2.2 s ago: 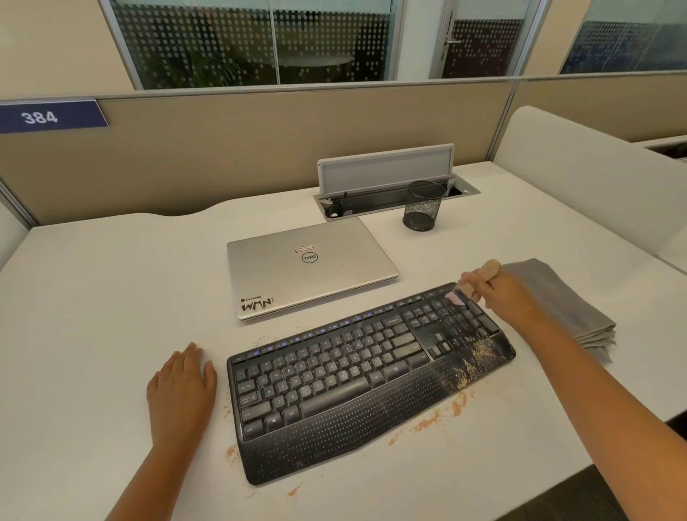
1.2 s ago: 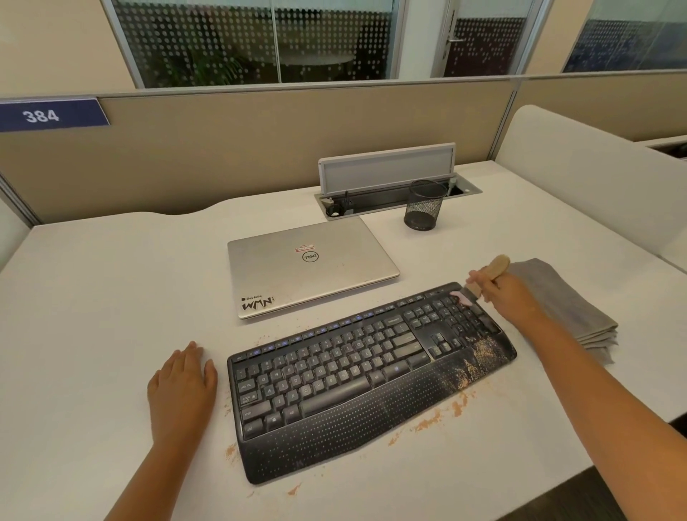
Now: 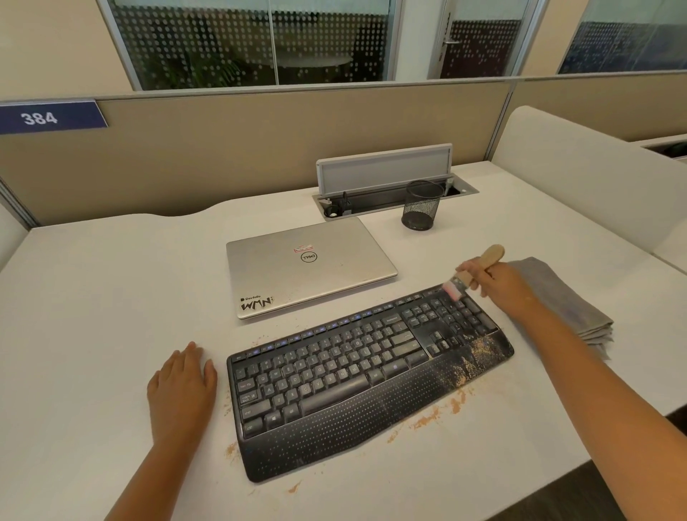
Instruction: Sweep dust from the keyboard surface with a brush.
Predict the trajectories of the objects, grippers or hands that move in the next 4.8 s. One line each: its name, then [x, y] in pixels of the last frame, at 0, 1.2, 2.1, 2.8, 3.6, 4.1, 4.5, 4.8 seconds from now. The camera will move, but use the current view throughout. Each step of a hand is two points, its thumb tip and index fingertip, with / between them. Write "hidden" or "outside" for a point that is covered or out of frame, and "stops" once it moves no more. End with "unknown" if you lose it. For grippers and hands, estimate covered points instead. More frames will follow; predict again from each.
wooden-handled brush with pink bristles: [473, 271] [460, 297] [491, 314] [515, 304] [507, 313] [503, 304] stops
right hand: [465, 262]/[457, 279] [443, 283]/[451, 312] [478, 303]/[469, 323] [501, 294]/[498, 318] [488, 305]/[486, 319] [485, 305]/[484, 307] [488, 310]/[484, 310] [489, 311]/[486, 310]

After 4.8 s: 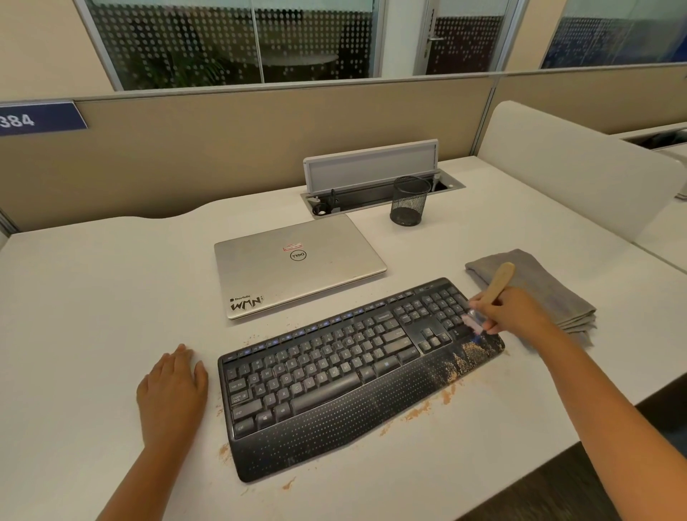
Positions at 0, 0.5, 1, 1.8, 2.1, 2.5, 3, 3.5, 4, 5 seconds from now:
wooden-handled brush with pink bristles: [489, 297] [496, 285] [481, 286] [436, 316] [426, 300] [426, 314] [426, 309] [433, 307] [433, 295] [446, 308]
right hand: [477, 303]/[474, 302] [477, 298]/[476, 296] [468, 294]/[465, 295] [422, 320]/[419, 323] [411, 306]/[408, 312] [414, 320]/[413, 324] [411, 315]/[404, 314] [424, 318]/[420, 319] [422, 301]/[424, 305] [448, 317]/[444, 317]

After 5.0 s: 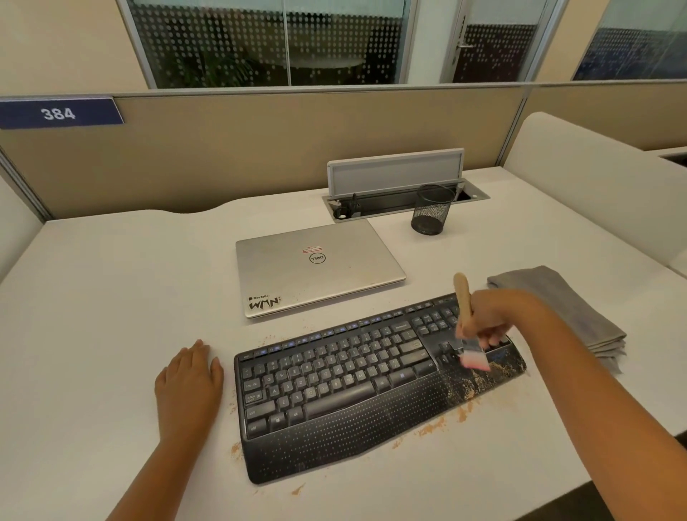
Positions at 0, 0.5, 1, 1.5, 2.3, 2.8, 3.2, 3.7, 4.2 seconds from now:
wooden-handled brush with pink bristles: [467, 322] [467, 322] [467, 309] [463, 295] [487, 287] [491, 289] [509, 308] [504, 302] [503, 323]
right hand: [468, 332]/[464, 332] [472, 341]/[471, 342] [464, 323]/[465, 326] [455, 302]/[458, 307] [476, 292]/[474, 300] [481, 293]/[486, 299] [512, 323]/[510, 325] [495, 307]/[496, 315] [489, 318]/[490, 337]

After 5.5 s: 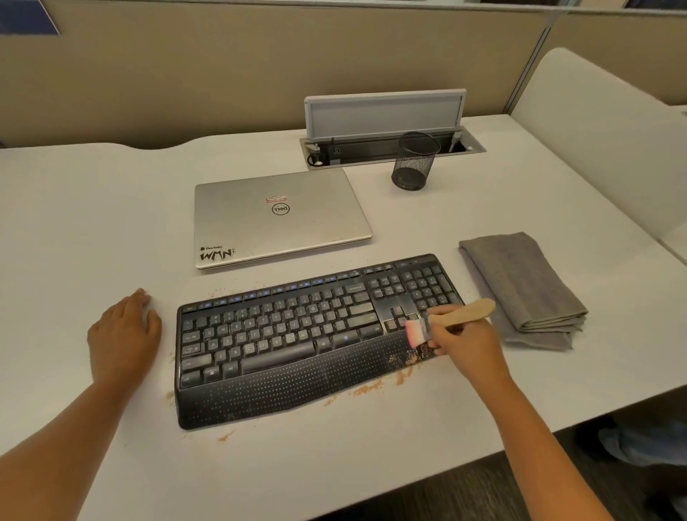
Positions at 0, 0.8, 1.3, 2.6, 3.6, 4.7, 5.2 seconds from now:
wooden-handled brush with pink bristles: [449, 319] [229, 411] [318, 377] [366, 357] [391, 355] [443, 353] [425, 364]
right hand: [430, 322]/[427, 311] [210, 422]/[204, 413] [305, 385]/[296, 376] [358, 362]/[353, 358] [381, 357]/[380, 352] [429, 342]/[429, 342] [412, 370]/[416, 359]

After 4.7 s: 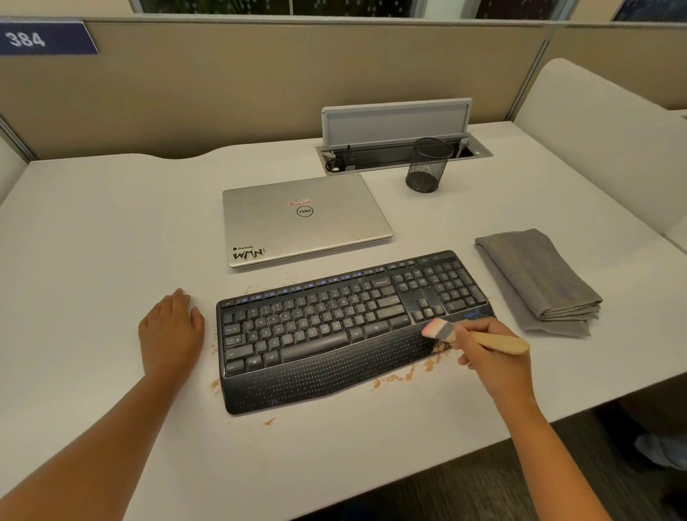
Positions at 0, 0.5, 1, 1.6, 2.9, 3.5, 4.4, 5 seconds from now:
wooden-handled brush with pink bristles: [472, 338] [456, 349] [462, 356] [454, 351] [478, 353] [498, 356] [512, 363] [509, 359]
right hand: [458, 329]/[458, 329] [444, 355]/[448, 344] [446, 355]/[453, 350] [441, 354]/[447, 349] [466, 355]/[470, 353] [484, 352]/[488, 349] [499, 363]/[503, 358] [497, 358]/[500, 356]

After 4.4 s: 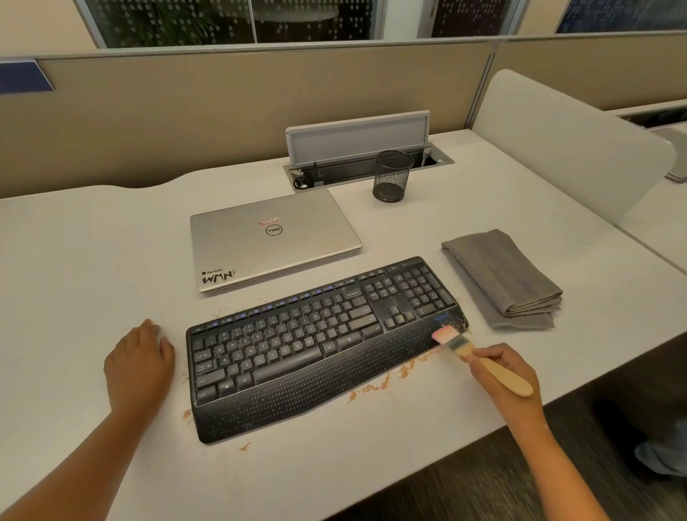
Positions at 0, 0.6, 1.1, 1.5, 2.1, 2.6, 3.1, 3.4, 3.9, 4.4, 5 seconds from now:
wooden-handled brush with pink bristles: [481, 360] [479, 357] [485, 334] [494, 352] [485, 327] [504, 329] [457, 334] [492, 324] [501, 311] [478, 280] [481, 296]
right hand: [469, 361]/[472, 356] [467, 357]/[470, 354] [469, 332]/[472, 329] [483, 351]/[485, 350] [473, 326]/[479, 325] [488, 325]/[493, 325] [443, 332]/[451, 336] [476, 320]/[484, 323] [484, 303]/[489, 305] [467, 281]/[470, 280] [474, 305]/[468, 301]

